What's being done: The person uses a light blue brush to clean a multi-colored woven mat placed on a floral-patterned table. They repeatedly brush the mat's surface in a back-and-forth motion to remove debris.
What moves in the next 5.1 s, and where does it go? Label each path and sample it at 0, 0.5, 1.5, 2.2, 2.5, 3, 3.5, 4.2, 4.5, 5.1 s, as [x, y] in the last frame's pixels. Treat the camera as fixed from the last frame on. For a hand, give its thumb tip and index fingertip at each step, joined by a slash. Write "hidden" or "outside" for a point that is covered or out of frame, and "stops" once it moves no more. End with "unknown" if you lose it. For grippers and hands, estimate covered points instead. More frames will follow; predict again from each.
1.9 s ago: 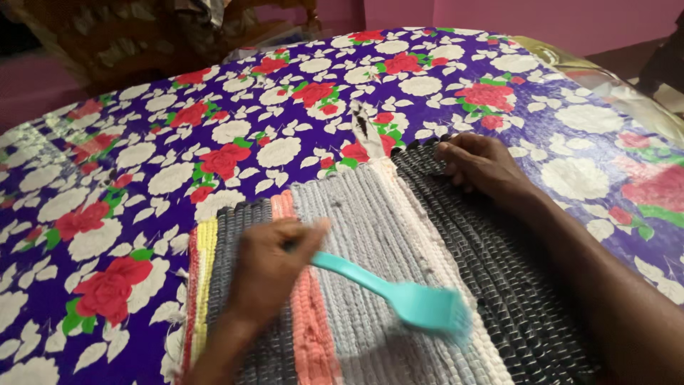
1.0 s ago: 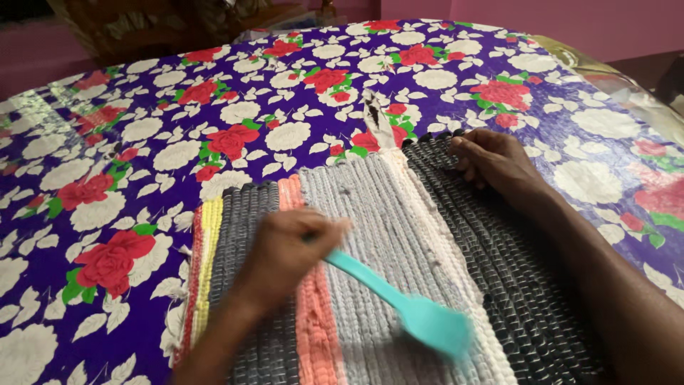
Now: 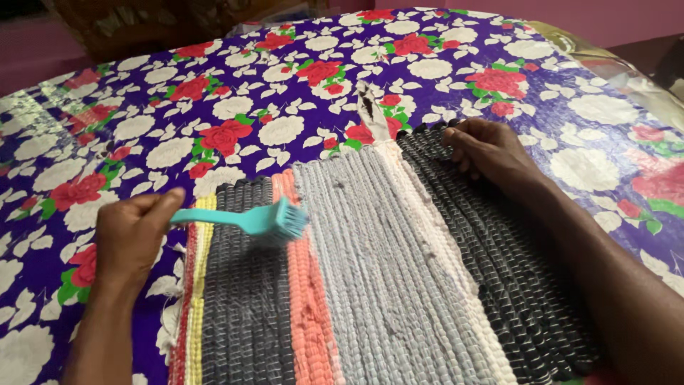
light blue brush: [237, 219] [286, 231] [303, 332] [296, 213] [204, 178] [266, 157] [355, 132] [348, 142] [369, 121] [348, 165]
left hand: [182, 189]/[180, 218] [232, 193]/[232, 206] [283, 247]/[241, 266] [236, 201]/[236, 212] [168, 198]/[162, 194] [231, 181]/[228, 161] [320, 140]/[318, 125] [309, 163]/[312, 148] [324, 144]/[328, 126] [291, 168]/[299, 165]

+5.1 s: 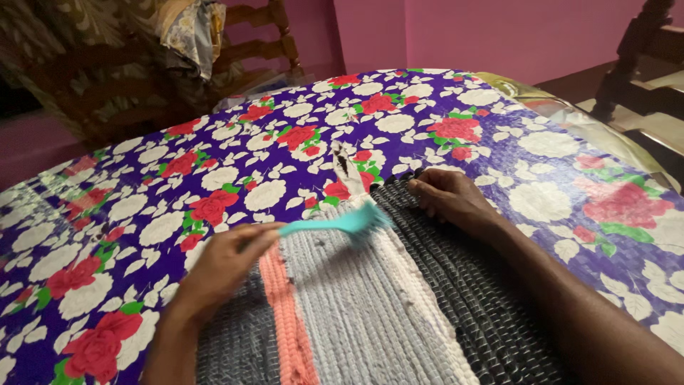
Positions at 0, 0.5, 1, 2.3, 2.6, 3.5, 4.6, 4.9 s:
light blue brush: [324, 226] [242, 246] [253, 266] [379, 322] [238, 285] [238, 290] [350, 369] [261, 309]
left hand: [270, 236]/[279, 231] [191, 239]/[195, 262] [205, 252]/[206, 261] [321, 254]/[309, 279] [199, 265]/[203, 275] [183, 270]/[185, 289] [292, 301]/[290, 320] [203, 281]/[205, 306]

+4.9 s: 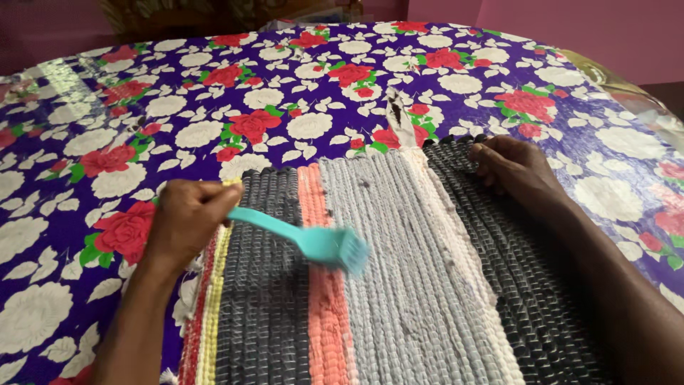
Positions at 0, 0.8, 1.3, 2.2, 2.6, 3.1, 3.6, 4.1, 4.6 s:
light blue brush: [292, 233] [313, 338] [269, 178] [414, 267] [398, 147] [437, 198] [402, 231] [349, 177] [347, 191]
left hand: [241, 190]/[238, 215] [289, 256]/[269, 273] [211, 167]/[216, 195] [365, 243]/[347, 244] [364, 139]/[342, 149] [385, 183]/[372, 189] [363, 213]/[350, 217] [309, 175]/[301, 188] [304, 184]/[302, 190]

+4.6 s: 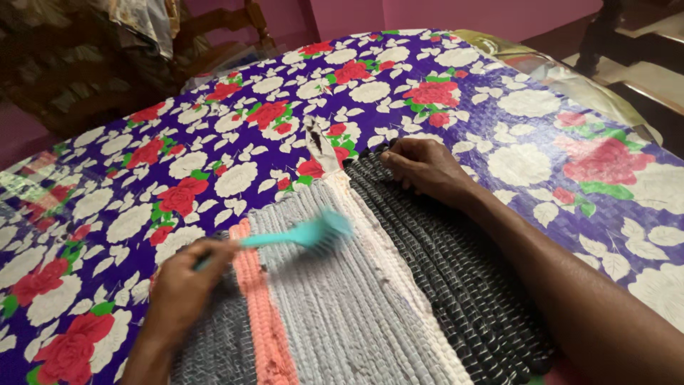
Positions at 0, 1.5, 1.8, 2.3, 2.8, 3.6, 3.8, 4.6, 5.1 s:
light blue brush: [280, 238] [278, 247] [254, 256] [287, 206] [242, 207] [331, 259] [250, 245] [214, 259] [371, 272]
left hand: [231, 249]/[235, 252] [204, 227]/[215, 262] [189, 238]/[189, 270] [248, 236]/[247, 232] [190, 239]/[191, 227] [275, 264]/[277, 254] [204, 261]/[206, 251] [153, 250]/[160, 264] [305, 228]/[305, 259]
right hand: [384, 156]/[392, 172] [383, 155]/[393, 172] [385, 155]/[393, 171] [386, 155]/[396, 173] [388, 157]/[392, 170] [389, 153]/[393, 160] [391, 154]/[397, 165] [389, 147]/[391, 157] [378, 144]/[384, 156]

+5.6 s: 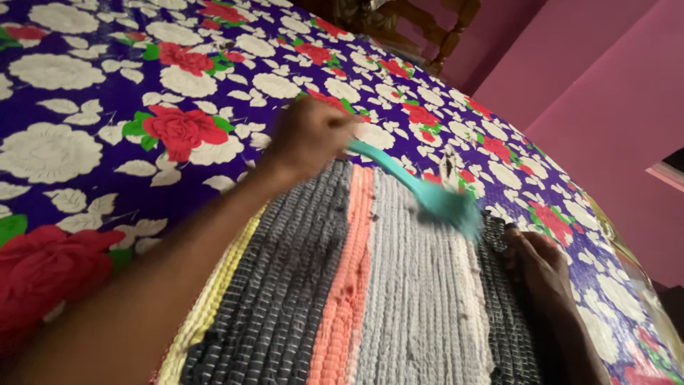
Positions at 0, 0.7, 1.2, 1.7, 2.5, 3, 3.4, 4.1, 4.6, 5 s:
light blue brush: [409, 182] [392, 218] [342, 195] [369, 249] [365, 222] [345, 204] [402, 314] [385, 288] [391, 339] [332, 202]
left hand: [355, 122]/[344, 146] [355, 145]/[327, 165] [323, 143]/[316, 147] [360, 182]/[344, 190] [350, 161]/[333, 177] [334, 156]/[323, 166] [392, 218]/[364, 229] [384, 211]/[361, 222] [396, 243]/[364, 245] [327, 152]/[315, 165]
right hand: [516, 233]/[504, 241] [519, 230]/[510, 240] [515, 228]/[506, 236] [513, 230]/[505, 238] [451, 238]/[446, 226] [439, 246]/[439, 225] [440, 245]/[438, 225] [430, 250]/[426, 233] [439, 245]/[433, 228] [440, 244]/[434, 231]

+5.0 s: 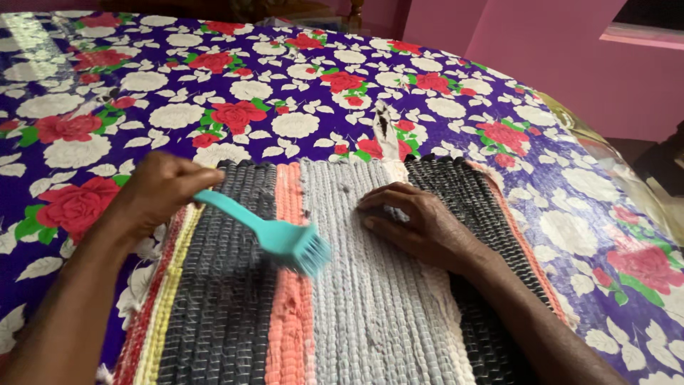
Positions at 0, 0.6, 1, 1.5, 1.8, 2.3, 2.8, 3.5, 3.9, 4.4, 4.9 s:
light blue brush: [256, 225] [242, 226] [320, 323] [292, 260] [250, 225] [292, 220] [285, 193] [310, 201] [306, 207] [300, 215] [295, 223]
left hand: [226, 180]/[221, 198] [210, 184]/[206, 202] [299, 232]/[272, 243] [255, 191]/[241, 209] [213, 183]/[207, 198] [240, 173]/[229, 193] [225, 157]/[221, 173] [361, 142]/[343, 156] [410, 146]/[391, 156] [354, 166]/[338, 177] [265, 211]/[253, 216]
right hand: [368, 222]/[361, 209] [368, 222]/[362, 209] [370, 220]/[362, 207] [369, 220]/[363, 207] [371, 221]/[363, 208] [372, 221]/[363, 206] [370, 222]/[365, 208] [377, 225]/[369, 212] [385, 209]/[376, 205] [380, 216]/[377, 214] [384, 223]/[367, 211]

